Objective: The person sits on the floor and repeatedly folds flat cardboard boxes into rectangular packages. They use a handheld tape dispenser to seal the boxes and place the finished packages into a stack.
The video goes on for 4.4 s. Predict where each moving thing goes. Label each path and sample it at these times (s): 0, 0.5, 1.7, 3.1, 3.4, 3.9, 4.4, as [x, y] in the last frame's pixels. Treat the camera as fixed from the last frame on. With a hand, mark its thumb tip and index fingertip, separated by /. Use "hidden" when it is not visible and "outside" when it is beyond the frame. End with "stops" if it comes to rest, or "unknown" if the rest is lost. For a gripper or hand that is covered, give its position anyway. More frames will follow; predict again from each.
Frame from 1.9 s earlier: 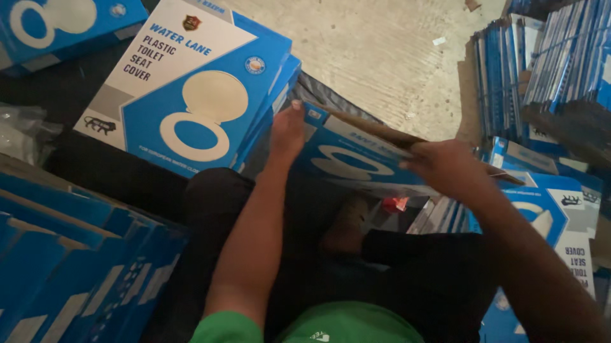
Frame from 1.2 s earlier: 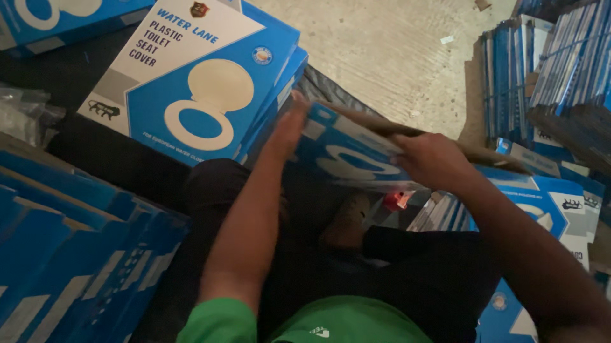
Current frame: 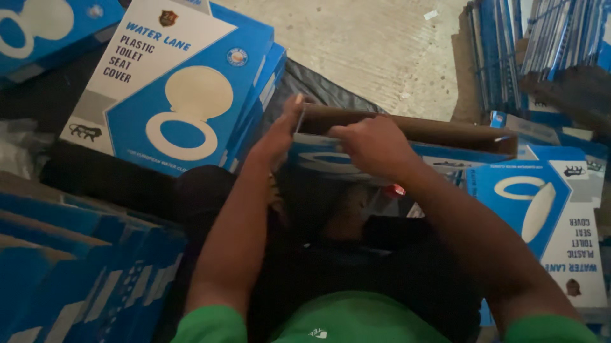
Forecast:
blue and white toilet seat cover box: [396, 154] [380, 149] [364, 146] [365, 139] [369, 138] stops
left hand: [295, 100]/[307, 101] [297, 117]/[282, 96] [278, 107]/[273, 96] [300, 117]/[269, 78] [297, 122]/[285, 85] [285, 109]/[285, 90] [291, 99]/[287, 100]
right hand: [343, 148]/[333, 135] [328, 131]/[323, 119] [433, 165]/[458, 141] [428, 160]/[475, 146] [435, 159]/[475, 147] [448, 158]/[483, 145] [477, 153]/[483, 149]

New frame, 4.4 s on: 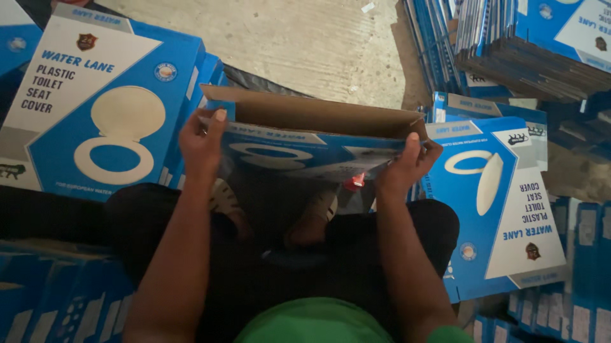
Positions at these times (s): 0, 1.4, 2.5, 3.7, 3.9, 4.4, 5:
blue and white toilet seat cover box: [310, 141] [313, 143] [318, 146] [323, 156] stops
left hand: [221, 113]/[221, 115] [235, 123]/[224, 112] [299, 148]/[307, 127] [298, 150]/[305, 111] [300, 131]/[297, 115] [291, 137]/[300, 133] [300, 151]/[312, 119]
right hand: [414, 138]/[420, 133] [389, 133]/[393, 127] [356, 146]/[366, 129] [345, 143]/[355, 116] [340, 143]/[351, 121] [338, 144]/[336, 136] [332, 160]/[334, 124]

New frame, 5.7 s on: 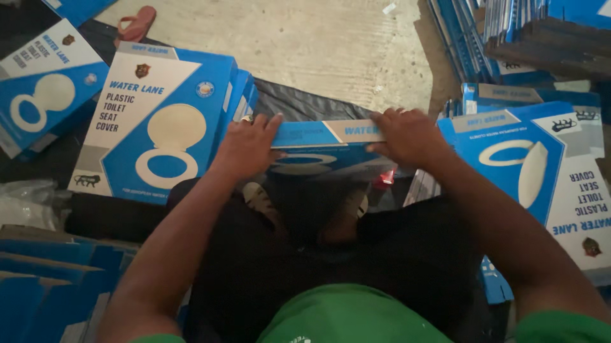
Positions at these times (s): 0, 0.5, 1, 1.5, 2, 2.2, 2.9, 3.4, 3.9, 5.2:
blue and white toilet seat cover box: [329, 146] [330, 144] [332, 142] [334, 144] [325, 144] [319, 144] [320, 142] [342, 133] [348, 124] [354, 113]
left hand: [282, 154]/[277, 113] [277, 152]/[276, 116] [332, 152]/[337, 112] [356, 155]/[360, 109] [355, 150]/[376, 125] [366, 149]/[380, 117] [379, 136]/[391, 113] [369, 133]/[387, 114] [360, 122]/[375, 103] [360, 122]/[374, 102]
right hand: [371, 150]/[380, 116] [370, 146]/[383, 108] [351, 149]/[358, 113] [422, 118]/[431, 92] [405, 143]/[405, 109] [405, 143]/[405, 109] [411, 138]/[409, 107] [415, 126]/[410, 104] [414, 190]/[416, 189] [386, 194]/[392, 191]

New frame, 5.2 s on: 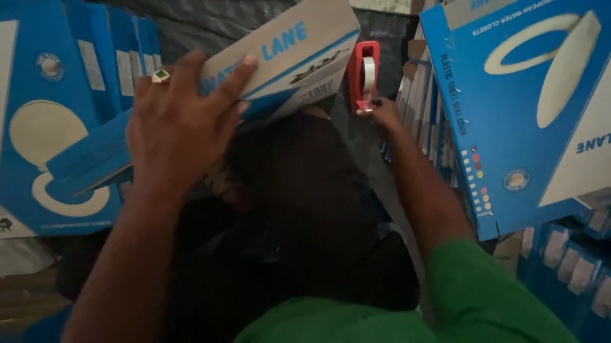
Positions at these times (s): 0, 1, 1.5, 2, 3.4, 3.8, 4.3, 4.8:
blue and white toilet seat cover box: [220, 95] [205, 100] [205, 95] [210, 96] [166, 165] [161, 193] [169, 173] [180, 163]
left hand: [242, 101]/[249, 61] [237, 97]/[239, 55] [232, 97]/[236, 57] [221, 98]/[223, 61] [204, 154]/[227, 117] [202, 185]/[223, 148] [198, 182]/[221, 142] [200, 175]/[223, 135]
right hand: [359, 113]/[368, 103] [372, 99]/[372, 105] [371, 116]/[370, 116] [369, 121]/[375, 123] [396, 114]/[389, 109] [325, 137]/[328, 126] [315, 118]/[317, 117] [316, 99]/[321, 91]

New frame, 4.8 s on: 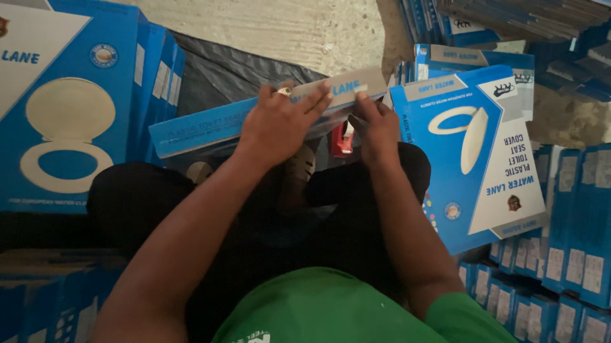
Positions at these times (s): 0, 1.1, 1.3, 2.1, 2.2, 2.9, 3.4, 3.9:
blue and white toilet seat cover box: [272, 119] [275, 118] [274, 118] [270, 118] [277, 111] [277, 75] [283, 76] [303, 71]
left hand: [302, 116]/[327, 93] [305, 117]/[329, 97] [306, 116]/[329, 95] [295, 119]/[304, 94] [267, 131]/[278, 93] [261, 106]/[262, 63] [256, 96]/[263, 66] [259, 96]/[264, 63]
right hand: [364, 95]/[358, 100] [358, 93]/[364, 70] [367, 66]/[363, 61] [329, 108]/[309, 74] [329, 107]/[310, 76] [295, 79]/[271, 49] [332, 68]/[326, 40] [359, 153]/[358, 154]

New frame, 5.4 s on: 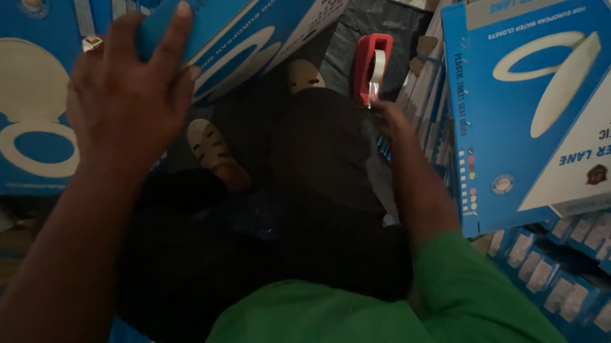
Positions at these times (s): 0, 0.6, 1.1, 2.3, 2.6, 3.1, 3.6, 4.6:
blue and white toilet seat cover box: [243, 38] [237, 42] [226, 18] [176, 50] [219, 31] [178, 56] [207, 51] [150, 34]
left hand: [185, 75]/[176, 21] [171, 78]/[160, 21] [170, 85]/[158, 23] [168, 107]/[155, 53] [171, 108]/[157, 52] [169, 110]/[157, 58] [168, 101]/[168, 55] [123, 112]/[92, 91]
right hand: [374, 102]/[369, 108] [368, 122]/[365, 128] [403, 105]/[395, 100] [249, 23]/[257, 31] [263, 23]/[288, 27] [273, 43]/outside outside [448, 54]/[466, 41]

